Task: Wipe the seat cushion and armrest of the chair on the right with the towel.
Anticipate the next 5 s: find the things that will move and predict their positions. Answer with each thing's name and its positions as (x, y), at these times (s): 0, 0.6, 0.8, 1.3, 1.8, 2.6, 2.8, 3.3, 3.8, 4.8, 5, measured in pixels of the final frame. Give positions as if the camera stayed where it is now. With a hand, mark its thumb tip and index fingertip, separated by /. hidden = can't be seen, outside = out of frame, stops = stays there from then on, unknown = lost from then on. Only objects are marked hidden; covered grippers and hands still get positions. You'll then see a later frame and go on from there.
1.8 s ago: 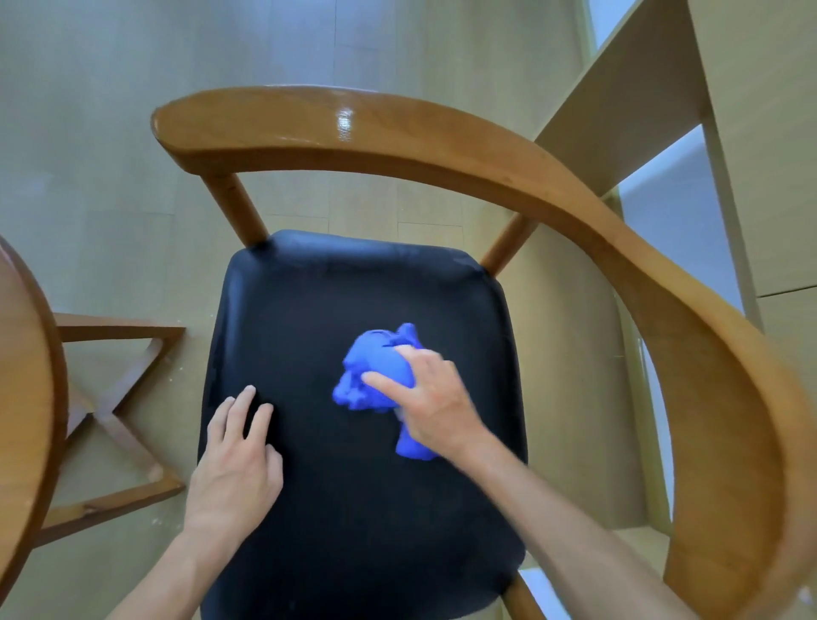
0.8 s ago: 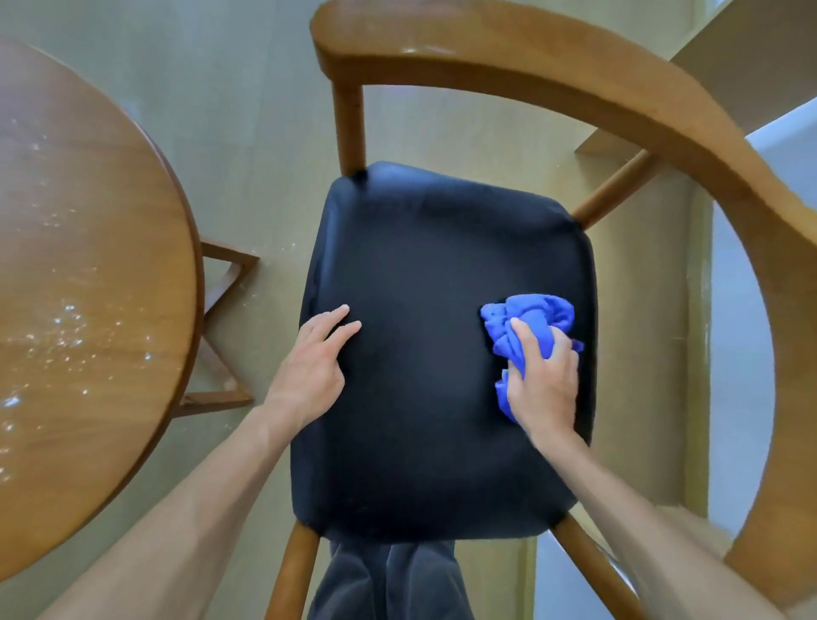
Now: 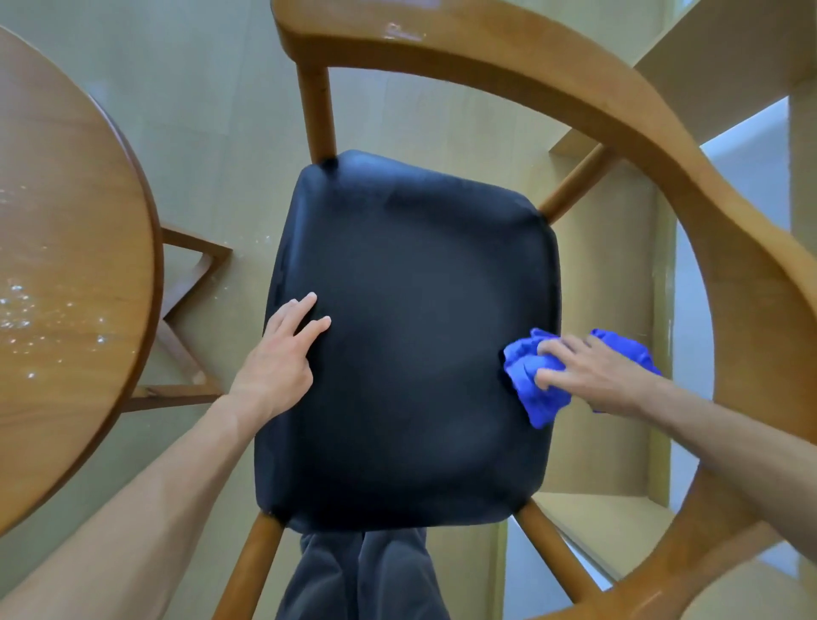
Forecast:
blue towel: (543, 368) (395, 407) (434, 391) hidden hidden hidden hidden hidden hidden hidden hidden
left hand: (292, 350)/(325, 311) (311, 362)/(324, 332) (340, 376)/(370, 348) unknown
right hand: (600, 386)/(552, 378) (395, 417)/(408, 359) (415, 402)/(495, 271) unknown

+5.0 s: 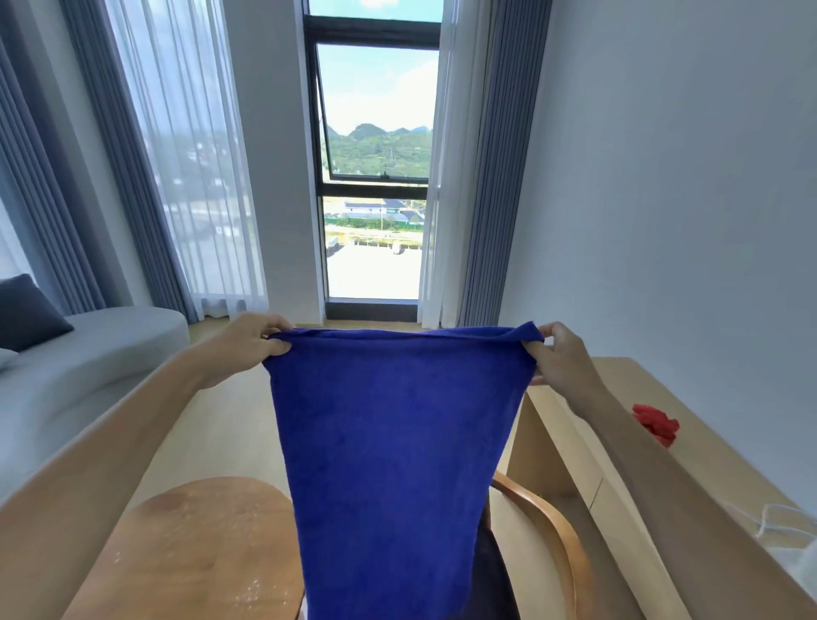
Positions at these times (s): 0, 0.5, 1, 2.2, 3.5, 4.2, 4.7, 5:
left hand: (283, 346)/(299, 343) (289, 334)/(284, 330) (278, 340)/(285, 342) (282, 355)/(293, 326) (278, 342)/(287, 342) (288, 344)/(284, 344) (284, 353)/(277, 357) (288, 370)/(289, 347)
right hand: (523, 335)/(526, 337) (507, 375)/(502, 350) (526, 346)/(520, 338) (525, 361)/(517, 343) (517, 349)/(515, 347) (505, 357)/(504, 357) (521, 357)/(517, 355) (520, 384)/(510, 361)

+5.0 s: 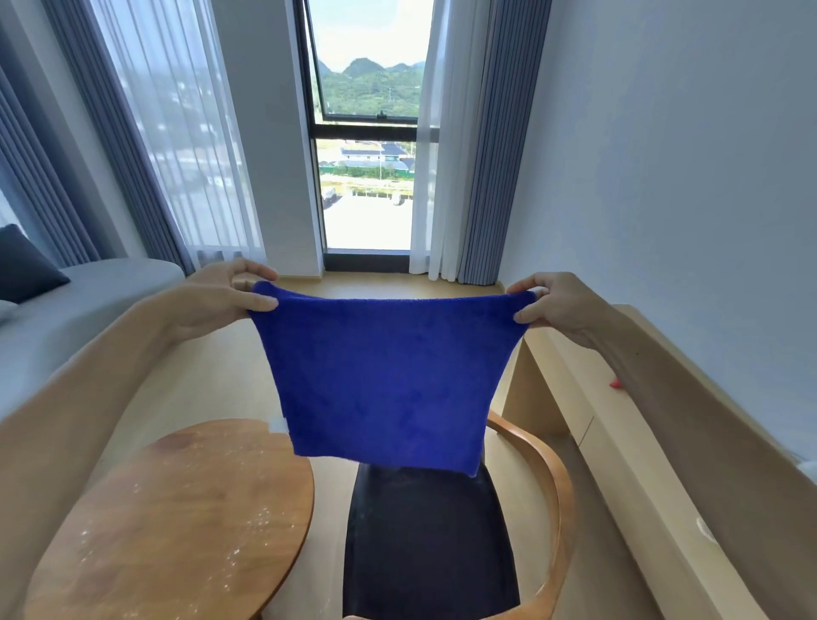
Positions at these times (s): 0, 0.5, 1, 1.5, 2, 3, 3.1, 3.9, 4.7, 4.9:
blue towel: (389, 377) (400, 377) (396, 379) (392, 421) (409, 423) (427, 395) (432, 395) (407, 377) (421, 417) (440, 412)
left hand: (278, 307)/(279, 285) (271, 296)/(284, 299) (269, 301)/(275, 315) (312, 318)/(315, 328) (397, 327)/(398, 335) (389, 354)/(380, 333) (394, 368)/(389, 348) (365, 296)/(367, 296) (410, 320)/(402, 315) (412, 363)/(421, 339)
right hand: (516, 321)/(507, 298) (535, 299)/(520, 301) (525, 301)/(519, 303) (477, 316)/(475, 320) (417, 317)/(416, 322) (444, 302)/(431, 295) (445, 301)/(433, 294) (478, 303)/(461, 300) (407, 329)/(410, 327) (418, 316)/(419, 317)

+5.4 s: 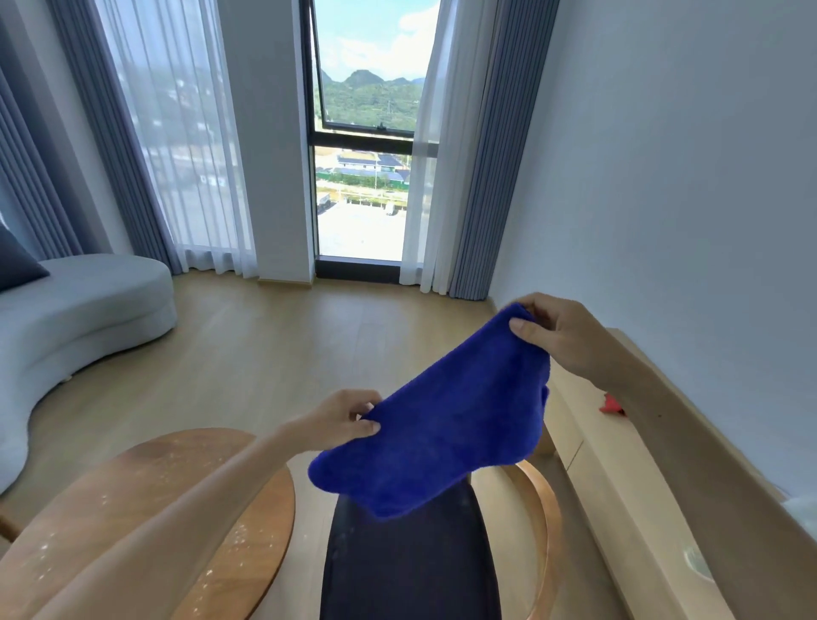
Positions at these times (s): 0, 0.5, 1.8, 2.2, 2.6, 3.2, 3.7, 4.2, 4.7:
blue towel: (440, 422) (432, 430) (380, 457) (384, 498) (377, 497) (406, 450) (398, 440) (393, 443) (400, 457)
left hand: (374, 416)/(391, 420) (351, 393)/(356, 405) (356, 419)/(356, 423) (370, 454)/(355, 453) (347, 441)/(334, 438) (360, 405)/(360, 409) (344, 392)/(335, 394) (363, 394)/(348, 402) (383, 393)/(386, 417)
right hand: (511, 318)/(499, 316) (529, 391)/(517, 388) (460, 439)/(448, 439) (446, 451)/(446, 450) (452, 461)/(452, 460) (475, 404)/(456, 414) (468, 393)/(445, 386) (456, 394)/(442, 396) (406, 408)/(403, 406)

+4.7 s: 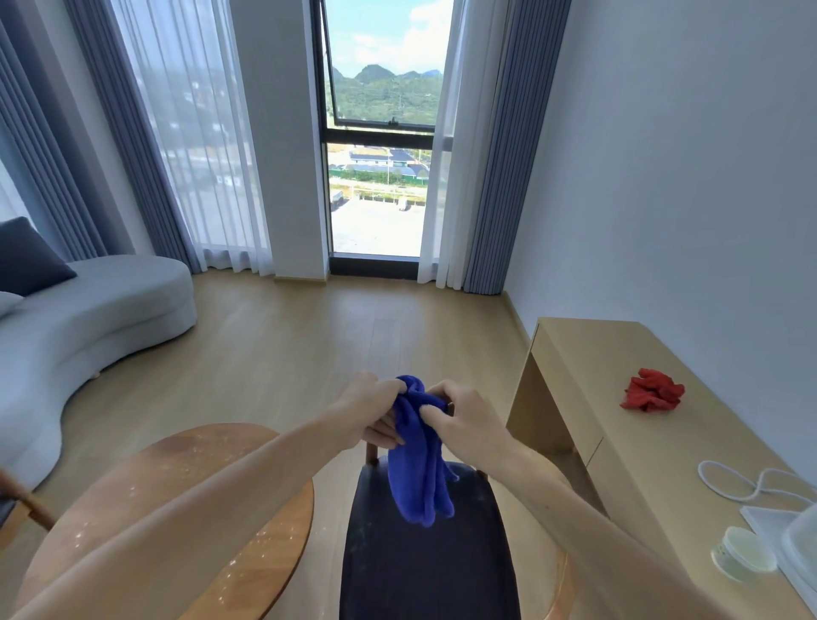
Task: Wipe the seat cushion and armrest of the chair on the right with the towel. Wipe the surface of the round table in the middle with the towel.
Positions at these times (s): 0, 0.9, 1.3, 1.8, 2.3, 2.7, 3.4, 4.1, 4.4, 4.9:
blue towel: (417, 454) (366, 470) (274, 531) (149, 533) (153, 521) (177, 532) (271, 526) (217, 518) (298, 517) (202, 477)
left hand: (400, 389)/(403, 413) (352, 429)/(342, 410) (159, 534)/(157, 526) (56, 543)/(61, 529) (102, 535)/(110, 527) (115, 541)/(123, 530) (157, 528)/(168, 518) (158, 525)/(169, 515) (158, 526)/(172, 515) (184, 483)/(190, 472)
right hand: (423, 404)/(420, 402) (364, 468)/(360, 422) (258, 521)/(257, 503) (154, 520)/(156, 516) (149, 526)/(165, 518) (145, 544)/(165, 515) (257, 521)/(271, 502) (197, 524)/(209, 502) (290, 504)/(308, 491) (229, 469)/(243, 455)

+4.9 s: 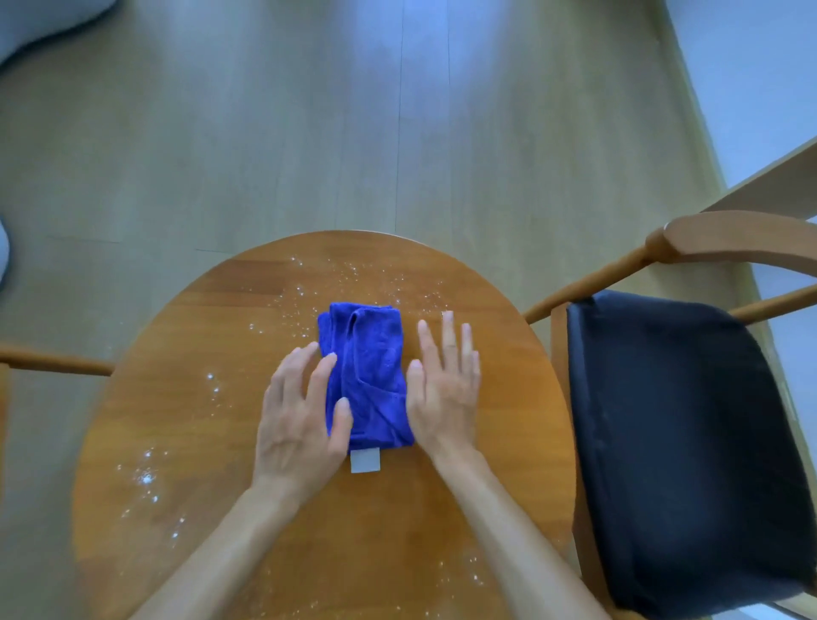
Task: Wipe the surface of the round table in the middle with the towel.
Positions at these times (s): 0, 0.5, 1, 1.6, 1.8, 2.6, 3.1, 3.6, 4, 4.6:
blue towel: (366, 377) (435, 381) (239, 322) (402, 351) (323, 358) (344, 410) (124, 467) (194, 460) (193, 506) (97, 468)
left hand: (339, 397)/(328, 362) (475, 394)/(474, 347) (269, 308)/(251, 279) (436, 355)/(427, 309) (349, 363)/(344, 320) (367, 419)/(365, 370) (158, 450)/(132, 412) (223, 468)/(222, 415) (230, 497)/(210, 451) (117, 451)/(102, 411)
right hand: (418, 360)/(423, 322) (506, 374)/(520, 348) (478, 376)/(495, 349) (478, 379)/(501, 350) (475, 378)/(496, 348) (466, 379)/(479, 348) (335, 435)/(339, 395) (348, 435)/(340, 395) (349, 431)/(340, 391) (366, 429)/(365, 390)

